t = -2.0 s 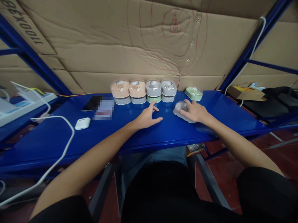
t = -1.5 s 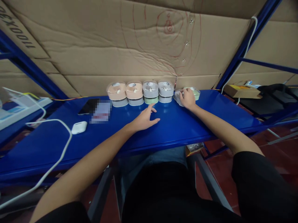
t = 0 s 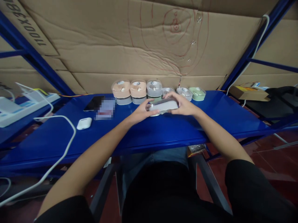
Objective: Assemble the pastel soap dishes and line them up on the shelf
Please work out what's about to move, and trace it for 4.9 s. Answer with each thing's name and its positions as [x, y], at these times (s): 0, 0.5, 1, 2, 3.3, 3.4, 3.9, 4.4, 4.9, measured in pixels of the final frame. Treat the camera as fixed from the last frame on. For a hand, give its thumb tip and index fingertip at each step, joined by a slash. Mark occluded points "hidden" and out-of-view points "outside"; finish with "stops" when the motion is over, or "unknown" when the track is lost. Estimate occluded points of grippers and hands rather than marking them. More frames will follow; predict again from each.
gray soap dish: [162, 107] [166, 114] [165, 112] [167, 116] [169, 113] [176, 102] [197, 87] stops
gray soap dish: [168, 92] [168, 92] [168, 92] [168, 92] [168, 92] [168, 92] [168, 92] [168, 92] [176, 109]
clear soap dish lid: [162, 103] [165, 109] [182, 103] [181, 106] [169, 110] [177, 98] [198, 84] stops
clear soap dish lid: [168, 90] [168, 90] [168, 90] [168, 90] [168, 90] [168, 90] [168, 90] [168, 90] [175, 103]
left hand: [159, 111]/[155, 100] [165, 128]/[163, 102] [164, 119]/[163, 115] [165, 127]/[164, 118] [164, 123]/[160, 101] [163, 120]/[159, 101] [162, 120]/[159, 103] stops
right hand: [167, 113]/[164, 100] [164, 121]/[158, 103] [179, 109]/[179, 104] [180, 117]/[176, 103] [172, 124]/[163, 104] [178, 112]/[172, 93] [192, 88]/[201, 83] [168, 100]/[171, 87] [164, 107]/[172, 98]

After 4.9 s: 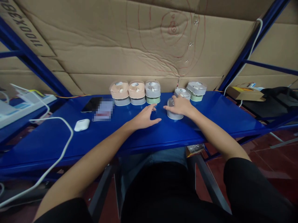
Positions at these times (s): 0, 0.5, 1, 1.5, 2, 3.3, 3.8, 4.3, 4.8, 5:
gray soap dish: [175, 110] [163, 116] [163, 112] [152, 107] [165, 116] stops
clear soap dish lid: [174, 104] [162, 113] [178, 104] [177, 106] [177, 105] [172, 98] [170, 104] [167, 110] [164, 112] [164, 111]
left hand: [161, 120]/[158, 105] [162, 128]/[161, 103] [162, 119]/[162, 114] [153, 113]/[150, 110] [163, 126]/[163, 117] [162, 124]/[160, 112] [161, 125]/[161, 104] [160, 125]/[159, 102] [163, 126]/[159, 102] [163, 125]/[158, 101]
right hand: [162, 107]/[171, 98] [161, 127]/[154, 108] [174, 113]/[175, 103] [176, 115]/[175, 102] [177, 114]/[175, 102] [170, 108]/[168, 92] [170, 114]/[165, 100] [169, 121]/[161, 106] [165, 122]/[156, 107] [164, 122]/[156, 107]

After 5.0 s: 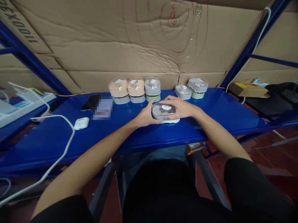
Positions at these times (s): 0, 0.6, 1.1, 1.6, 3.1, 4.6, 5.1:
gray soap dish: [165, 113] [164, 113] [165, 112] [165, 112] [166, 111] [163, 110] [182, 81]
clear soap dish lid: [164, 109] [163, 109] [165, 108] [165, 108] [166, 108] [163, 107] [182, 78]
left hand: [163, 123]/[158, 99] [163, 123]/[159, 99] [162, 123]/[158, 100] [162, 123]/[158, 101] [161, 121]/[158, 101] [158, 119]/[155, 97] [155, 109]/[151, 91]
right hand: [164, 120]/[156, 105] [164, 121]/[156, 103] [167, 120]/[158, 104] [167, 120]/[159, 102] [166, 121]/[162, 101] [168, 121]/[162, 101] [179, 90]/[188, 76]

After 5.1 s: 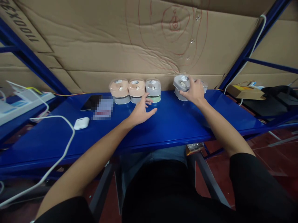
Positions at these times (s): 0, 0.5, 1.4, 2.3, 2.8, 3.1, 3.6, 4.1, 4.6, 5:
gray soap dish: [153, 87] [153, 87] [154, 88] [161, 110] [164, 115] [165, 115] [154, 102] [155, 105] [167, 116] [167, 115]
clear soap dish lid: [153, 84] [153, 84] [153, 84] [161, 107] [170, 100] [173, 97] [174, 99] [173, 102] [173, 96] [169, 101]
left hand: [156, 110]/[152, 92] [156, 111]/[153, 96] [154, 108]/[153, 97] [159, 119]/[155, 100] [163, 125]/[160, 101] [163, 124]/[166, 116] [155, 107]/[152, 106] [155, 110]/[151, 110] [163, 126]/[164, 116] [164, 125]/[160, 101]
right hand: [179, 91]/[188, 78] [178, 89]/[188, 84] [156, 99]/[151, 85] [166, 121]/[159, 103] [168, 109]/[166, 99] [169, 99]/[174, 102] [170, 101]/[176, 103] [169, 107]/[175, 103] [169, 96]/[174, 100] [165, 107]/[165, 99]

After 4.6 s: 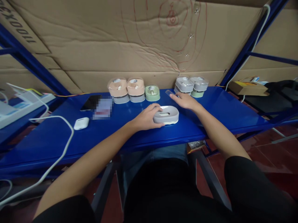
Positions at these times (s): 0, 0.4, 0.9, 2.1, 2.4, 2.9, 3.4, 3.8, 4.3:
gray soap dish: [166, 115] [166, 114] [162, 111] [169, 95] [168, 93] stops
green soap dish: [152, 93] [152, 93] [152, 93] [152, 93] [152, 93] [152, 93] [157, 106] [156, 111] [160, 112]
clear soap dish lid: [172, 94] [168, 99] [162, 107] [170, 91] [168, 90] stops
clear soap dish lid: [152, 90] [152, 90] [152, 90] [152, 90] [152, 90] [152, 90] [158, 100] [158, 108] [177, 96]
left hand: [163, 125]/[163, 114] [164, 124]/[159, 99] [162, 121]/[156, 98] [156, 113]/[156, 106] [157, 113]/[156, 106] [156, 113]/[156, 107] [153, 105]/[153, 101] [161, 123]/[158, 97] [160, 121]/[161, 113]
right hand: [168, 94]/[173, 98] [164, 105]/[164, 97] [161, 118]/[158, 103] [176, 100]/[176, 94] [174, 97]/[174, 94] [156, 104]/[154, 94] [155, 104]/[160, 96] [158, 121]/[151, 104] [171, 103]/[174, 96]

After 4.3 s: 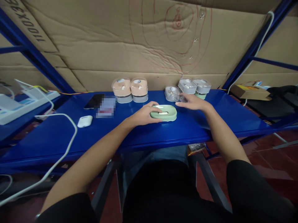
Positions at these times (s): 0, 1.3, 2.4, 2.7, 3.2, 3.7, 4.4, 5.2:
green soap dish: [164, 113] [166, 116] [163, 112] [164, 112] [168, 93] [172, 86] stops
peach soap dish: [139, 87] [139, 87] [139, 87] [139, 87] [139, 87] [139, 87] [137, 87] [161, 108]
clear soap dish lid: [179, 97] [185, 95] [163, 109] [164, 109] [168, 90] [172, 83] stops
clear soap dish lid: [139, 83] [139, 83] [139, 83] [139, 83] [139, 83] [139, 83] [137, 83] [160, 104]
left hand: [162, 121]/[163, 114] [162, 123]/[165, 111] [164, 121]/[161, 104] [161, 120]/[159, 103] [155, 108]/[150, 95] [156, 111]/[153, 99] [129, 95]/[128, 89] [158, 116]/[156, 98]
right hand: [174, 104]/[176, 97] [177, 101]/[181, 91] [160, 121]/[159, 102] [165, 123]/[160, 102] [169, 103]/[171, 86] [166, 89]/[178, 83] [144, 100]/[137, 84] [165, 116]/[164, 100]

